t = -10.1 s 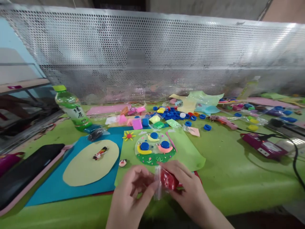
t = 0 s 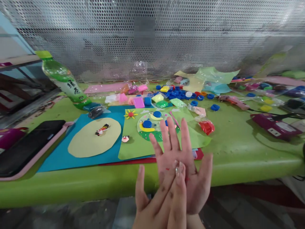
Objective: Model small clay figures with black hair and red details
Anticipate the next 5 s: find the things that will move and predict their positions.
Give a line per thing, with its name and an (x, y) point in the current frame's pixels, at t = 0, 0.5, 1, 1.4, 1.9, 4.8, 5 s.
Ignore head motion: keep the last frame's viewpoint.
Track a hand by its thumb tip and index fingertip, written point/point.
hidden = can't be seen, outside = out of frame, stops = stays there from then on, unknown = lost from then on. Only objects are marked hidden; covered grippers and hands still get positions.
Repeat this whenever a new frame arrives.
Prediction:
thin red clay strip: (178, 174) (175, 177) (178, 178) (181, 179) (174, 181) (186, 186) (174, 182)
right hand: (208, 148)/(191, 119) (211, 155)/(192, 122) (202, 155)/(183, 123) (204, 152)/(185, 124) (195, 142)/(175, 125) (214, 149)/(194, 122) (202, 148)/(181, 124)

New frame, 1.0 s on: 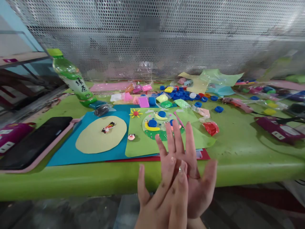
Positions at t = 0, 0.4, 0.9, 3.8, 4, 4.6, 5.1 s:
thin red clay strip: (187, 174) (190, 176) (182, 178) (193, 183) (183, 178) (146, 162) (138, 153)
left hand: (190, 205)/(182, 180) (182, 202)/(181, 173) (174, 199)/(175, 174) (184, 195)/(178, 166) (181, 187)/(171, 154) (142, 159)/(122, 134) (137, 150)/(121, 128)
right hand: (211, 153)/(192, 122) (212, 151)/(193, 123) (202, 142)/(183, 124) (222, 148)/(201, 122) (209, 148)/(188, 124) (152, 165)/(146, 153) (128, 164)/(135, 155)

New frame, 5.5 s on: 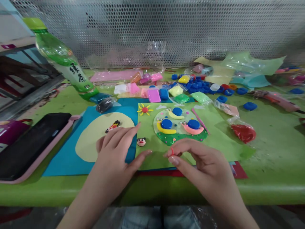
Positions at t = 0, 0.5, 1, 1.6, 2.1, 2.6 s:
clay head with black hair: (142, 142) (143, 152) (150, 163) (153, 164) (154, 166) (157, 170)
thin red clay strip: (172, 153) (160, 148) (158, 158) hidden hidden (163, 165)
left hand: (147, 151)/(140, 127) (144, 155)/(144, 145) (142, 172)/(148, 149) (149, 165)/(158, 162) (148, 172)/(161, 170) unknown
right hand: (167, 156)/(170, 162) (163, 150)/(160, 152) (163, 159)/(159, 160) (164, 158)/(160, 164) (168, 163)/(164, 171) (159, 173)/(166, 173)

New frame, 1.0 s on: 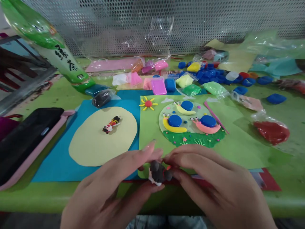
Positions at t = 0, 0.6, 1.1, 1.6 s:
clay head with black hair: (158, 173) (162, 180) (165, 182) (169, 188)
thin red clay strip: (168, 168) hidden hidden (176, 179)
left hand: (147, 183)/(154, 155) (158, 181)/(170, 176) (156, 192)/(174, 187) unknown
right hand: (174, 168)/(169, 171) (177, 168)/(171, 175) (183, 178)/(177, 185) (172, 192)/(180, 190)

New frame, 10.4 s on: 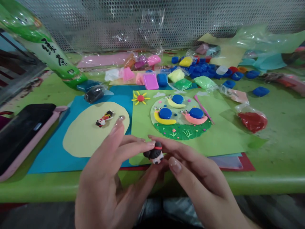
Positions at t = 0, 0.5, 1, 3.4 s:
bag of red clay: (252, 121) (252, 121) (252, 121) (223, 67)
clay head with black hair: (155, 153) (157, 154) (153, 142) hidden
thin red clay strip: (158, 148) (158, 146) (157, 137) hidden
right hand: (164, 158)/(156, 140) (159, 144)/(154, 150) (162, 132)/(151, 129) (195, 90)/(197, 77)

